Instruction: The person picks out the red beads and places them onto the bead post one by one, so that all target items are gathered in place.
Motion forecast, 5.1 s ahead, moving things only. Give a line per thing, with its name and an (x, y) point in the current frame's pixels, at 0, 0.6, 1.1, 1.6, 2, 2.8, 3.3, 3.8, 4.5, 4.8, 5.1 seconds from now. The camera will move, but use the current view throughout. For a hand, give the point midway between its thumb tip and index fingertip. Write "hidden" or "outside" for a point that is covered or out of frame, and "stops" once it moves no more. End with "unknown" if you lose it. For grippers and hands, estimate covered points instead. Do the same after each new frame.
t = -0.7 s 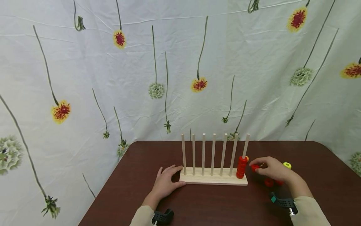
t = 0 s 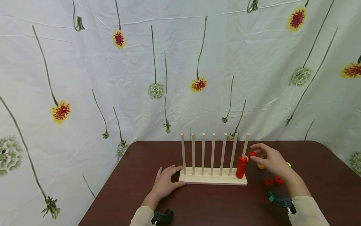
red wooden bead: (252, 154) (251, 145) (252, 138) (254, 133) (254, 132) (249, 134) (248, 134) (248, 133) (247, 136) (246, 140) (246, 143)
right hand: (243, 153) (242, 143) (244, 138) (246, 133) (246, 131) (242, 133) (241, 133) (240, 133) (240, 135) (239, 139) (238, 141)

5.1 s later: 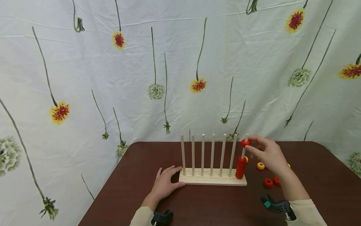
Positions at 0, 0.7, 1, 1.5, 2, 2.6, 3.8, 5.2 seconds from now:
red wooden bead: (245, 143) (244, 150) (243, 153) stops
right hand: (237, 141) (236, 151) (235, 155) (235, 157) (234, 159) (245, 166) (260, 180) (257, 177)

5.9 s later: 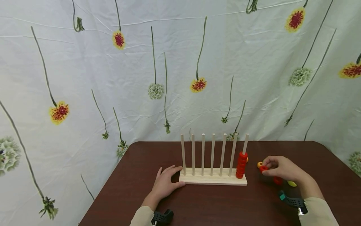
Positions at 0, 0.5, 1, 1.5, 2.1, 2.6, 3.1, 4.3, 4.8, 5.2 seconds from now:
red wooden bead: (263, 169) (261, 160) (258, 152) (258, 140) (258, 136) (256, 133) (251, 133) (246, 137) (246, 140) (245, 143)
right hand: (254, 170) (251, 162) (248, 152) (249, 141) (251, 135) (249, 133) (246, 134) (240, 138) (238, 139) (237, 143)

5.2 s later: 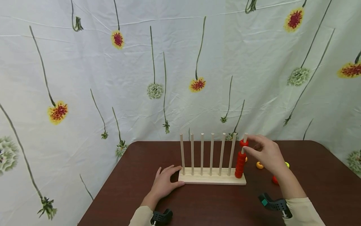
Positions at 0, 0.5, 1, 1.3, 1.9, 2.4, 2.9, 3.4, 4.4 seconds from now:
red wooden bead: (244, 143) (243, 147) (243, 150) stops
right hand: (237, 143) (236, 148) (234, 152) (234, 152) (235, 153) (239, 153) (252, 160) (260, 168) (267, 178)

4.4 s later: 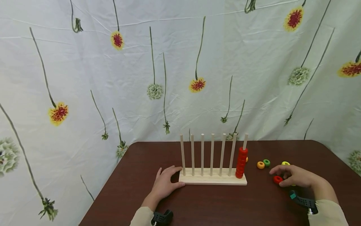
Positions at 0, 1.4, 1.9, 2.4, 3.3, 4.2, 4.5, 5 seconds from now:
red wooden bead: (278, 180) (273, 173) (268, 165) (263, 156) (259, 143) (257, 134) (254, 133) (250, 133)
right hand: (267, 178) (262, 173) (257, 165) (251, 156) (250, 142) (250, 135) (248, 133) (245, 134)

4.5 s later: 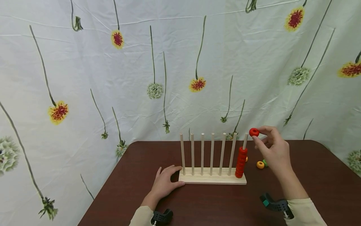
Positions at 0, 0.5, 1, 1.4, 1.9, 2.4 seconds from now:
red wooden bead: (254, 132) (250, 133) (248, 132) (247, 133) (245, 138) hidden
right hand: (248, 133) (245, 134) (240, 132) (239, 134) (237, 138) unknown

